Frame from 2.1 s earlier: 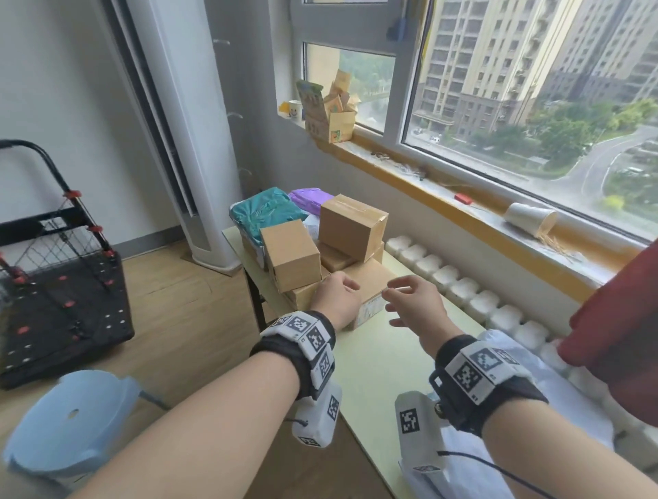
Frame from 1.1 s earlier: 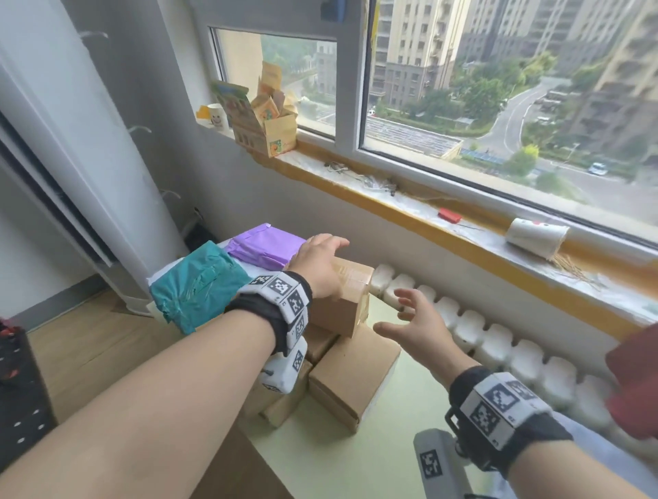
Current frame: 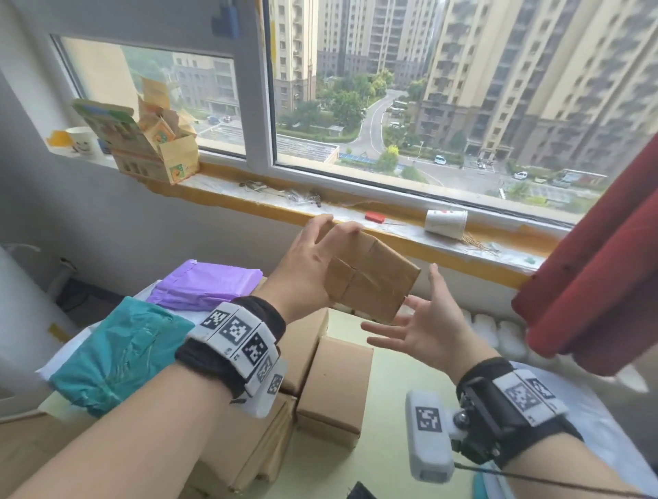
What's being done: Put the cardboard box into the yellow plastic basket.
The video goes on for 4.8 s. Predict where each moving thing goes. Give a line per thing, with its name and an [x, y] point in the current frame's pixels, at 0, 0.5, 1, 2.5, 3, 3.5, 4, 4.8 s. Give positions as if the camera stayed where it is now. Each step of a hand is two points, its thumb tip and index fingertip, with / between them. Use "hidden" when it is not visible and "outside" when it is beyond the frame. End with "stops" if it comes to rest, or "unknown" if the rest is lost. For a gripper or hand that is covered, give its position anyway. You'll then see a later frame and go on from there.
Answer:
small taped cardboard box with white label: [370, 276] [403, 246] [429, 232] [479, 267] [481, 280] [536, 311] outside outside
left hand: [339, 292]/[362, 227] [343, 253]/[355, 211] [419, 237]/[376, 222] [452, 246]/[443, 251] [477, 258]/[478, 268] [531, 288]/[531, 296] outside unknown
right hand: [428, 263]/[385, 292] [439, 254]/[418, 255] [426, 270]/[482, 227] [505, 253]/[499, 249] [500, 271]/[477, 266] [559, 304]/[530, 297] outside unknown

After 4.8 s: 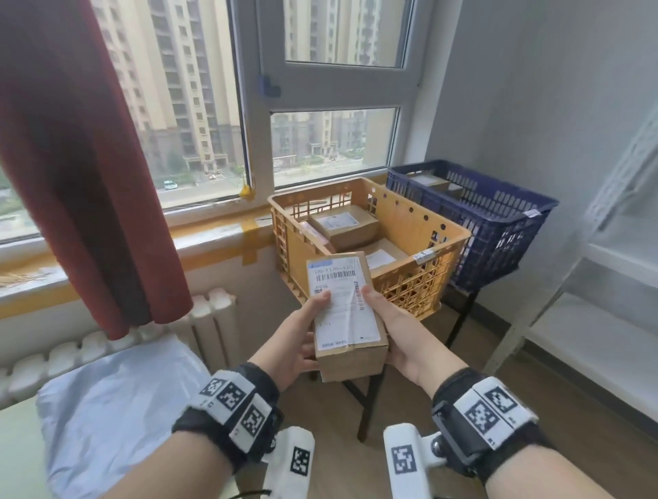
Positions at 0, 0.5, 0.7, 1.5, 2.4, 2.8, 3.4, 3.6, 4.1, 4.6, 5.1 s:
small taped cardboard box with white label: [345, 315] [417, 257] [420, 226] [380, 208] [310, 211] [329, 225] [341, 253] [338, 258] [340, 266] stops
left hand: [335, 294]/[337, 302] [402, 234]/[405, 250] [407, 206]/[409, 223] [370, 193]/[377, 204] [306, 209]/[297, 206] [316, 213]/[303, 211] [331, 242]/[321, 244] [327, 247]/[315, 250] [334, 250]/[317, 243] [336, 254]/[319, 247] [339, 256]/[319, 246]
right hand: [362, 286]/[347, 293] [435, 228]/[415, 240] [437, 201]/[420, 212] [386, 193]/[378, 205] [308, 202]/[303, 217] [321, 210]/[326, 220] [335, 242]/[339, 248] [329, 245]/[331, 250] [327, 245]/[324, 251] [332, 245]/[323, 247] [332, 249]/[327, 254]

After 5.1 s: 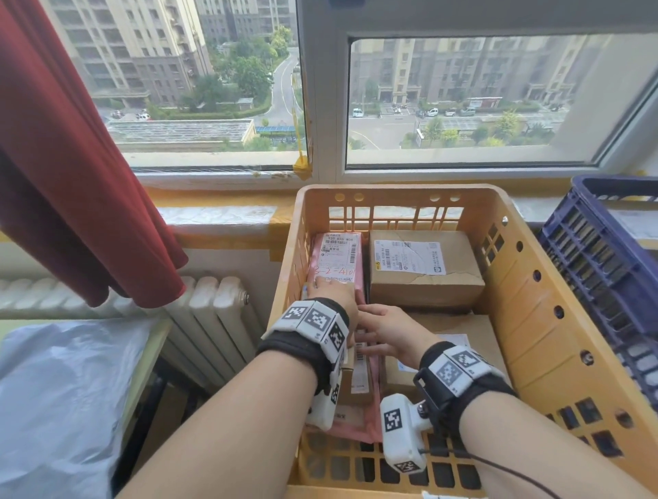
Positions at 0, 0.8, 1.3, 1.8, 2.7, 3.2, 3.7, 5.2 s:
left hand: [349, 333]/[337, 294] [361, 340]/[331, 286] [358, 351]/[325, 294] [359, 332]/[336, 296] [130, 387]/[133, 368] outside outside outside
right hand: [346, 314]/[351, 309] [355, 302]/[361, 303] [360, 308]/[367, 307] [382, 299]/[382, 308] [144, 343]/[145, 355] outside outside outside

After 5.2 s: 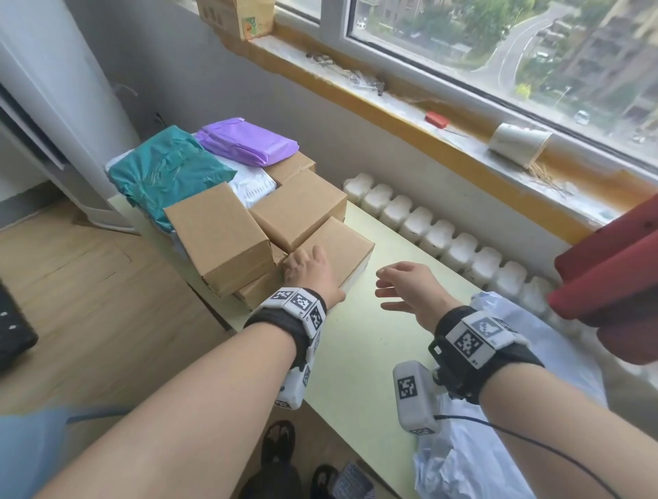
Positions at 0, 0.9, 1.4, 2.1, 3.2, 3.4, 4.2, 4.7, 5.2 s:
small cardboard box with white label: [337, 254] [361, 284] [385, 294] [444, 196] [483, 260] [518, 278] outside hidden hidden
left hand: [341, 292]/[315, 249] [358, 304]/[343, 251] [362, 300]/[384, 251] [415, 175]/[376, 150] [465, 243]/[464, 254] [502, 260]/[497, 270] outside unknown
right hand: [381, 273]/[377, 277] [381, 276]/[386, 265] [388, 325]/[392, 225] [453, 206]/[455, 200] [507, 261]/[478, 274] [544, 285]/[509, 294] outside unknown

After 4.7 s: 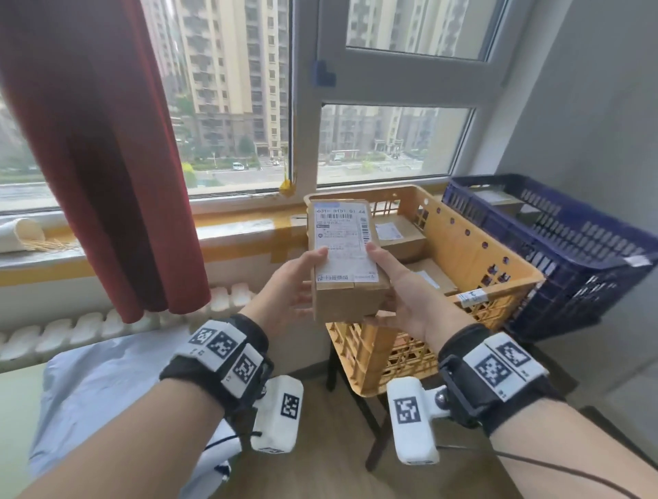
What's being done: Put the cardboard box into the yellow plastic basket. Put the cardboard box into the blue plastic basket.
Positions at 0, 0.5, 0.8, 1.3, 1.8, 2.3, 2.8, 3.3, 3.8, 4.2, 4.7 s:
small cardboard box with white label: [345, 258] [434, 226] [442, 211] [415, 236] [397, 259] [395, 263] [401, 258] [404, 257] [405, 255] [405, 255] hidden
left hand: [324, 251]/[335, 262] [419, 212]/[414, 231] [431, 201]/[420, 221] [385, 225]/[377, 232] [374, 256]/[370, 247] [370, 241]/[367, 244] [373, 240]/[365, 239] [370, 237]/[366, 234] [371, 226]/[373, 223] [362, 223]/[362, 223] [281, 251]/[290, 250]
right hand: [366, 246]/[358, 265] [459, 221]/[443, 234] [460, 204]/[453, 217] [423, 235]/[421, 246] [389, 254]/[395, 254] [387, 260]/[387, 254] [390, 248]/[389, 256] [392, 235]/[392, 250] [398, 224]/[401, 233] [388, 205]/[385, 210] [299, 222]/[294, 228]

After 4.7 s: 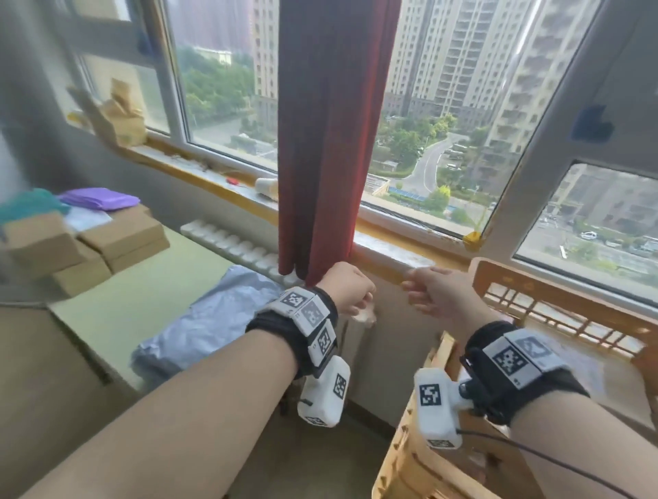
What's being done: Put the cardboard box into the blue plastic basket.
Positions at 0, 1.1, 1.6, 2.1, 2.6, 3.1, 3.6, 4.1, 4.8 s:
wider cardboard box with white label: [125, 239] [125, 239] [125, 239] [125, 239] [125, 239] [142, 233] [164, 246] [169, 239] [167, 245]
left hand: [369, 288]/[375, 292] [49, 304]/[62, 303] [66, 253]/[69, 251] [100, 221]/[107, 221] [125, 205]/[124, 208] [136, 215]/[133, 218] [157, 223]/[159, 228] [173, 195]/[173, 216] [162, 221]/[162, 239]
right hand: [411, 273]/[406, 276] [107, 290]/[102, 294] [108, 248]/[106, 253] [134, 227]/[131, 230] [150, 218]/[148, 220] [153, 229]/[161, 231] [177, 233]/[193, 239] [199, 212]/[195, 224] [190, 226]/[182, 243]

